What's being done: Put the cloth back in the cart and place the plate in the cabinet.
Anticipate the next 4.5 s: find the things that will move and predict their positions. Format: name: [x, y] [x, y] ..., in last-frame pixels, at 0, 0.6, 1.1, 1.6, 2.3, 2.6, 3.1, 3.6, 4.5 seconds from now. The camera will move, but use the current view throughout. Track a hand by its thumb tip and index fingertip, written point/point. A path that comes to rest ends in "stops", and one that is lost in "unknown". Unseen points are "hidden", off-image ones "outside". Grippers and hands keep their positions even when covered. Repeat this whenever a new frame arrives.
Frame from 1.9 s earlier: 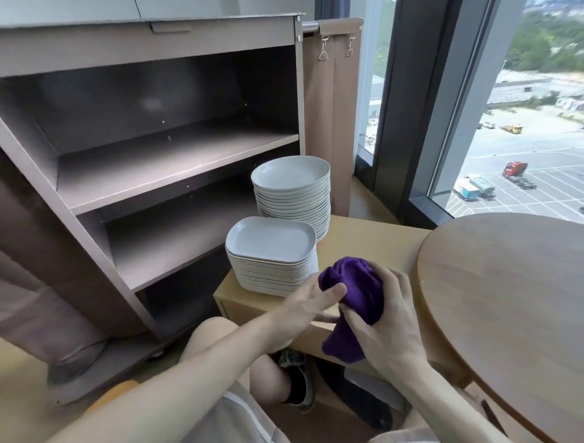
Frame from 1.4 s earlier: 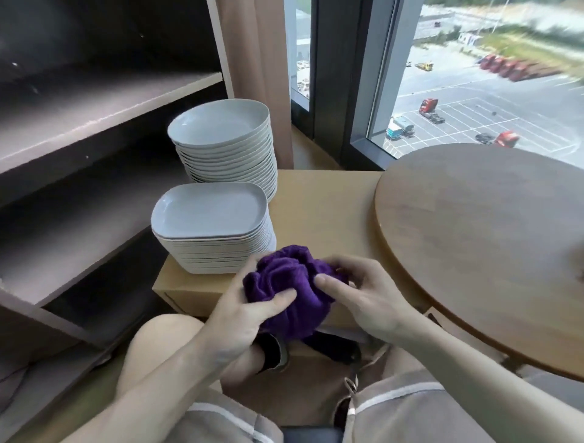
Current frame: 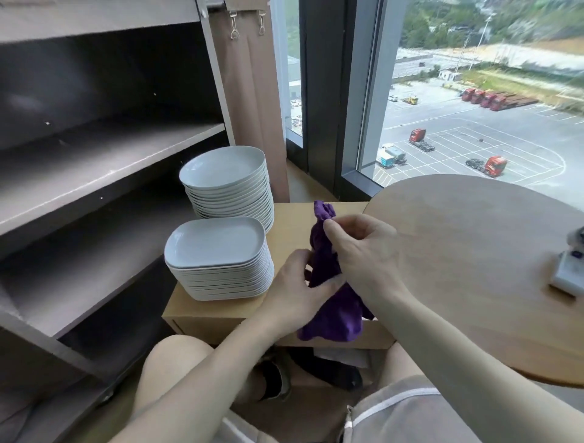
purple cloth: [330, 279] [302, 303] [298, 312] [309, 279] [295, 198] [300, 134] outside outside [141, 15]
left hand: [347, 279]/[328, 267] [292, 237]/[313, 236] [283, 257]/[300, 251] [262, 254]/[262, 246] [268, 172]/[265, 166] [256, 106]/[240, 116] outside outside [139, 128]/[153, 110]
right hand: [329, 221]/[324, 227] [390, 269]/[358, 296] [349, 270]/[340, 254] [328, 270]/[367, 224] [321, 174]/[322, 177] [319, 96]/[310, 95] outside outside [234, 130]/[219, 118]

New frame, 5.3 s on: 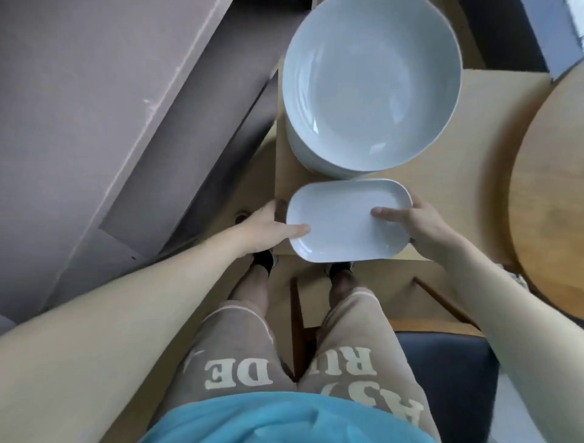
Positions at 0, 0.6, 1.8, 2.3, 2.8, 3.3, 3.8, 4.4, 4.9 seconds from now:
stack of white rectangular plates: [349, 220] [346, 220] [227, 199] [64, 122] outside outside outside stops
left hand: [310, 224]/[282, 201] [306, 232]/[310, 222] [94, 198]/[150, 172] outside outside outside outside [325, 102]/[304, 96] [330, 102]/[327, 102]
right hand: [370, 212]/[376, 190] [381, 207]/[369, 196] [313, 192]/[313, 131] [116, 111]/[157, 90] outside outside outside [411, 50]/[419, 42] [408, 96]/[408, 68]

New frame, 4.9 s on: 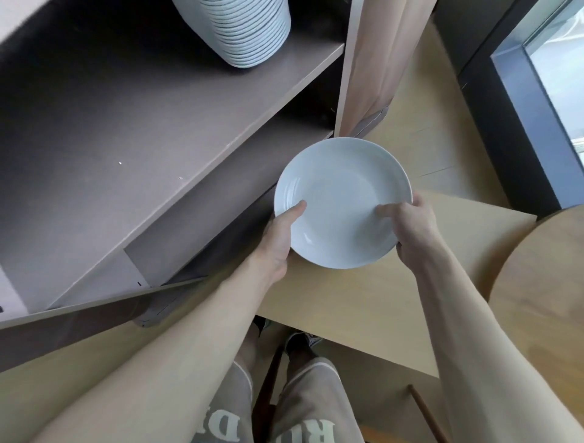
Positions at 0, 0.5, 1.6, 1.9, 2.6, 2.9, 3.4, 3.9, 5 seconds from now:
stack of white round plates: [343, 203] [343, 202] [325, 222] [254, 197] [137, 142] [127, 123] [127, 97] stops
stack of white round plates: hidden hidden hidden hidden [338, 208] [338, 208] [338, 208] [338, 208] [338, 225]
left hand: [310, 204]/[314, 202] [308, 210]/[314, 206] [287, 243]/[301, 230] [211, 223]/[227, 204] [96, 149]/[92, 135] [109, 122]/[64, 97] [153, 141]/[73, 112] [282, 243]/[261, 213] [304, 235]/[302, 218]
right hand: [377, 212]/[380, 192] [380, 201]/[380, 194] [369, 237]/[387, 191] [307, 216]/[320, 165] [172, 89]/[171, 82] [129, 72]/[184, 68] [131, 88]/[169, 59] [389, 215]/[398, 197] [360, 241]/[358, 225]

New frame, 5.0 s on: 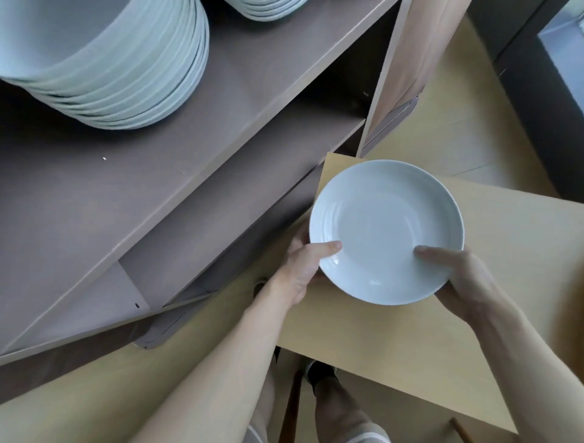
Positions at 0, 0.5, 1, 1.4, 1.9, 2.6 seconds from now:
stack of white round plates: [386, 232] [295, 294] [66, 331] [23, 256] outside outside
left hand: [343, 246]/[336, 224] [245, 319]/[247, 292] outside/[6, 340] outside outside [17, 275]/outside
right hand: [416, 254]/[408, 231] [330, 315]/[334, 266] [121, 358]/[141, 266] [74, 241]/[67, 199] outside outside/[36, 144]

